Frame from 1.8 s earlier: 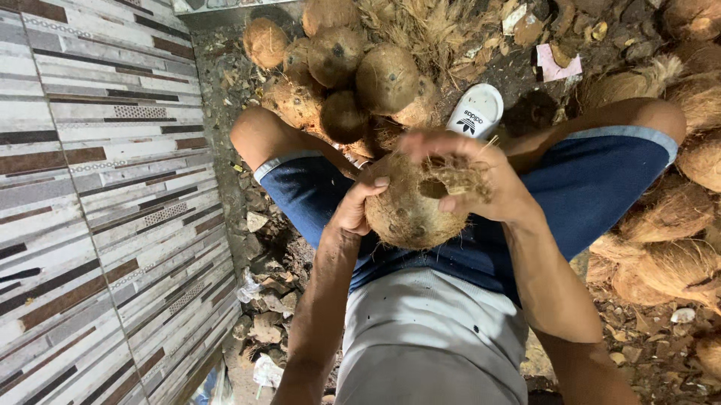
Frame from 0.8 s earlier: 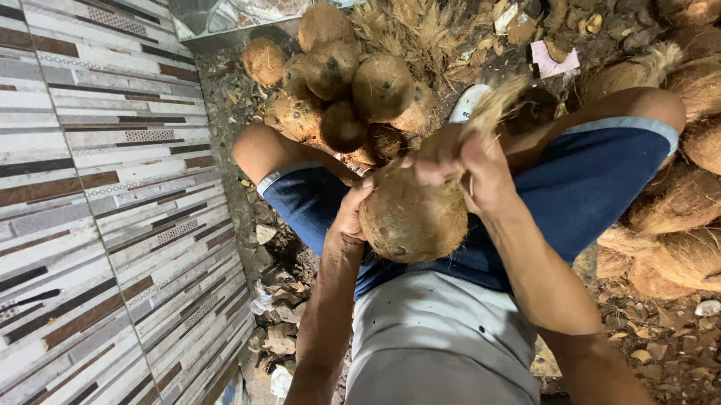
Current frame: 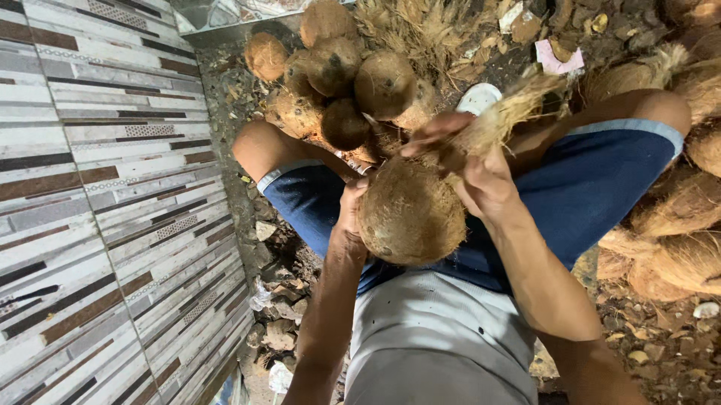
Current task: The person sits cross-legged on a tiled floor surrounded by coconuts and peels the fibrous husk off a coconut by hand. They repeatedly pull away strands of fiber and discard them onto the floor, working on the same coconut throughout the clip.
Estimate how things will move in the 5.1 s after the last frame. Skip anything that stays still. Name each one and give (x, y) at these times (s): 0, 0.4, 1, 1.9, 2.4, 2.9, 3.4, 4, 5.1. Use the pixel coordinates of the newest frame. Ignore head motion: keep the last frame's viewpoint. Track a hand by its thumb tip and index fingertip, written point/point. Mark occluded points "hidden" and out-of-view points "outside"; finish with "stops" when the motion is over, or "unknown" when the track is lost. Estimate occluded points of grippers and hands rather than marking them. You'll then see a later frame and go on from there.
smooth, mostly peeled coconut: (412, 210) (407, 207) (400, 202) (392, 176) (365, 152) (373, 149) (371, 157) (380, 184) (371, 151)
pale tuft of husk fiber: (501, 116) (496, 98) (499, 88) (544, 77) (433, 72) (437, 30) outside (389, 10) hidden
left hand: (374, 181)/(380, 175) (389, 172)/(409, 163) (344, 159)/(368, 156) (339, 157)/(370, 144) (307, 135)/(339, 129) (318, 126)/(345, 121) (318, 127)/(346, 114) (331, 148)/(343, 144) (341, 134)/(359, 128)
right hand: (471, 166)/(445, 135) (504, 114)/(482, 158) (489, 123)/(436, 118) (517, 113)/(476, 143) (431, 107)/(424, 99) (441, 60)/(435, 58) (423, 35)/outside (368, 23)/(385, 7) (360, 191)/(386, 106)

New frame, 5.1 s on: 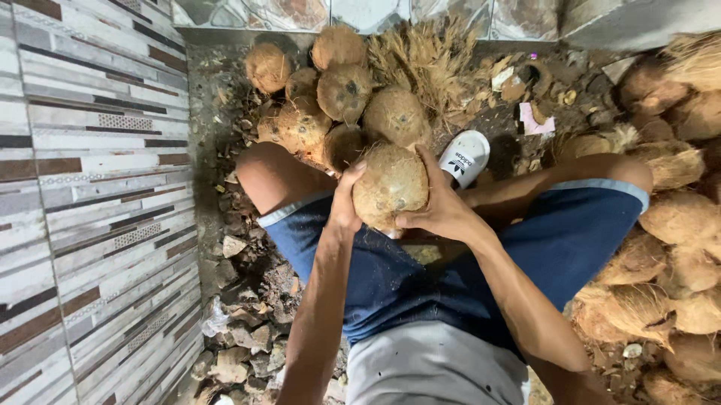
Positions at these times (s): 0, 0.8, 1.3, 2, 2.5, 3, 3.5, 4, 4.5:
smooth, mostly peeled coconut: (390, 186) (401, 189) (431, 181) (465, 135) (453, 124) (454, 116) (450, 127) stops
left hand: (365, 165)/(373, 160) (387, 168)/(388, 161) (421, 147)/(415, 161) (457, 121)/(441, 130) (471, 103)/(447, 124) (457, 124)/(443, 132) (443, 135)/(434, 134) (451, 107)/(448, 112) (472, 111)/(459, 111)
right hand: (391, 228)/(421, 147) (380, 234)/(427, 172) (419, 159)/(455, 154) (463, 113)/(483, 130) (460, 98)/(481, 115) (452, 93)/(472, 108) (484, 83)/(486, 71) (578, 34)/outside (518, 94)/(518, 89)

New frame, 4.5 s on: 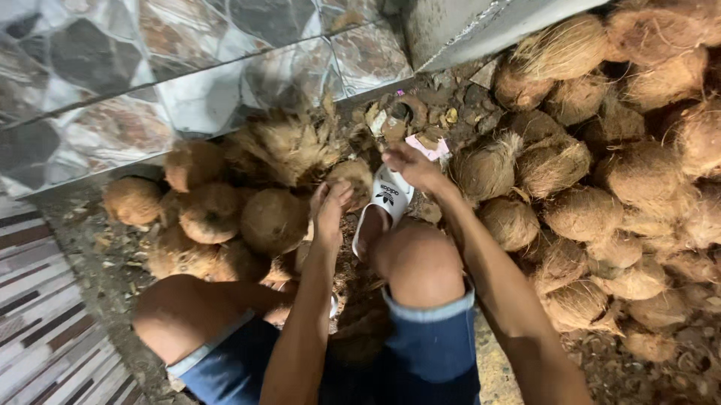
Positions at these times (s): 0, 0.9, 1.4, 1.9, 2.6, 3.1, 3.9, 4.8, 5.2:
shaggy brown coconut: hidden hidden hidden (639, 45) (555, 61) (416, 162) (275, 374) (299, 391) (321, 385)
left hand: (349, 185)/(341, 183) (425, 98)/(414, 100) (474, 71)/(466, 68) (520, 60)/(514, 44) (534, 105)/(508, 44) (411, 217)/(318, 137) (248, 402)/(199, 356) (230, 400)/(265, 347) (265, 386)/(298, 347)
right hand: (384, 160)/(385, 149) (551, 69)/(580, 96) (638, 17)/(621, 19) (687, 40)/(656, 39) (599, 65)/(570, 57) (502, 145)/(448, 113) (344, 393)/(335, 321) outside/(328, 384) outside

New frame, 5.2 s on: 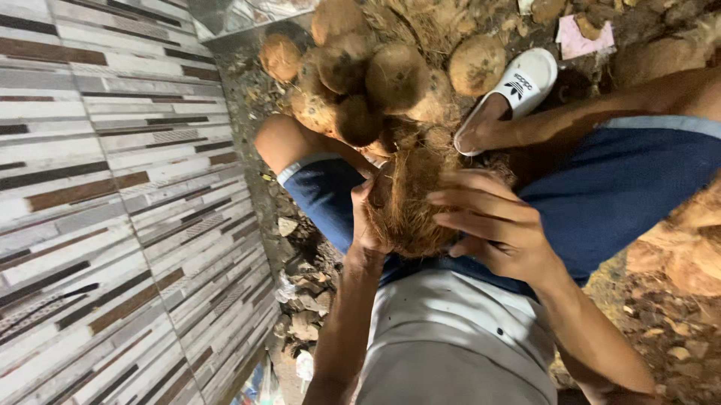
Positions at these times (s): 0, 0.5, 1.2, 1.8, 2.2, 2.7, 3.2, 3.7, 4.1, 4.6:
shaggy brown coconut: (415, 202) (424, 205) (428, 208) (436, 206) (435, 202) (439, 192) (437, 179) (444, 179) (461, 166) (432, 186)
brown tuft of husk fiber: hidden hidden hidden hidden hidden (479, 184) (473, 190) (480, 172) (497, 159) (460, 191)
left hand: (369, 182)/(401, 167) (385, 186)/(411, 173) (391, 186)/(422, 187) (396, 185)/(424, 181) (394, 182)/(419, 175) (395, 167)/(412, 158) (404, 160)/(426, 154) (411, 160)/(431, 155) (418, 189)/(435, 146) (406, 154)/(446, 153)
right hand: (437, 254)/(436, 223) (430, 238)/(429, 225) (435, 231)/(429, 230) (468, 197)/(462, 202) (461, 203)/(447, 204) (512, 171)/(505, 186) (463, 207)/(453, 178) (520, 151)/(503, 176) (523, 152)/(520, 168) (460, 195)/(441, 186)

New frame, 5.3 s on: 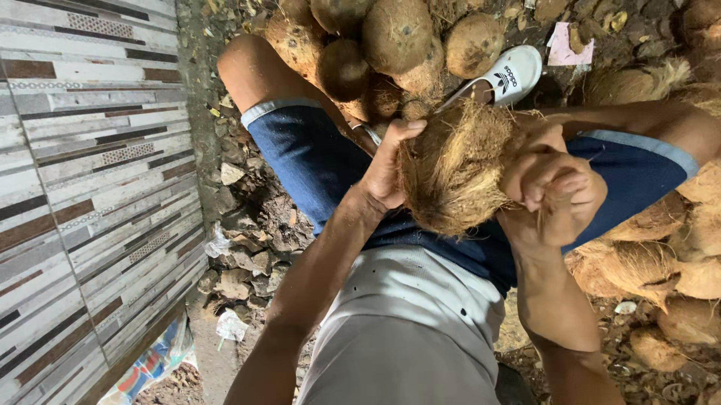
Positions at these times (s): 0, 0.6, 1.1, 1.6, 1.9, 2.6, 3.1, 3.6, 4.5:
shaggy brown coconut: (458, 166) (439, 144) (430, 124) (413, 129) (422, 139) (412, 136) (404, 124) (388, 93) (392, 107)
brown tuft of husk fiber: (530, 186) (507, 126) (566, 73) (497, 70) (545, 76) (563, 28) (616, 58) (497, 3) outside
left hand: (418, 130)/(436, 129) (396, 105)/(444, 107) (396, 82)/(416, 87) (379, 88)/(405, 92) (393, 102)/(409, 104) (357, 100)/(381, 100) (343, 90)/(374, 87) (341, 70)/(373, 80) (353, 90)/(373, 90)
right hand: (562, 181)/(535, 205) (516, 150)/(494, 118) (558, 85)/(554, 109) (509, 79)/(485, 105) (532, 100)/(530, 122) (564, 50)/(538, 80) (591, 85)/(549, 84) (480, 16)/(490, 5) outside

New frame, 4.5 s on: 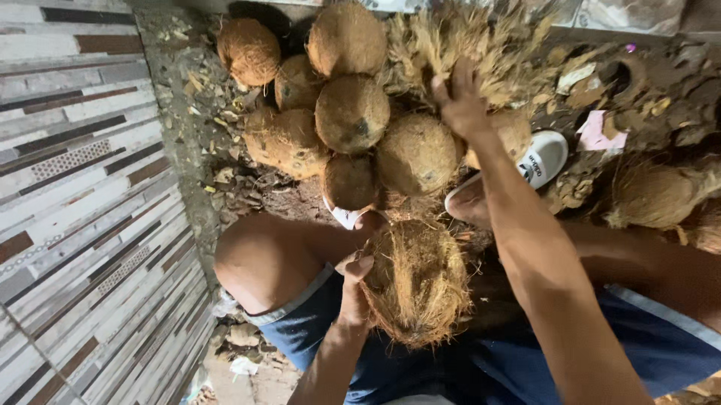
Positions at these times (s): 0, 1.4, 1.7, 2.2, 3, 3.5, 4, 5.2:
shaggy brown coconut: (415, 281) (440, 338) (442, 350) (447, 332) (447, 330) (443, 339) (444, 313) (434, 284)
thin strip of husk fiber: hidden hidden hidden hidden (507, 375) (485, 397) (529, 397) (619, 269)
left hand: (371, 266)/(390, 243) (405, 267)/(420, 243) (425, 285)/(437, 254) (418, 266)/(428, 240) (422, 278)/(425, 247) (408, 260)/(420, 239) (401, 281)/(441, 266) (394, 234)/(431, 238)
right hand: (435, 80)/(464, 54) outside outside (476, 398)/(470, 386) (554, 362)/(522, 365) (501, 403)/(476, 391) outside/(534, 384) (591, 292)/(560, 302)

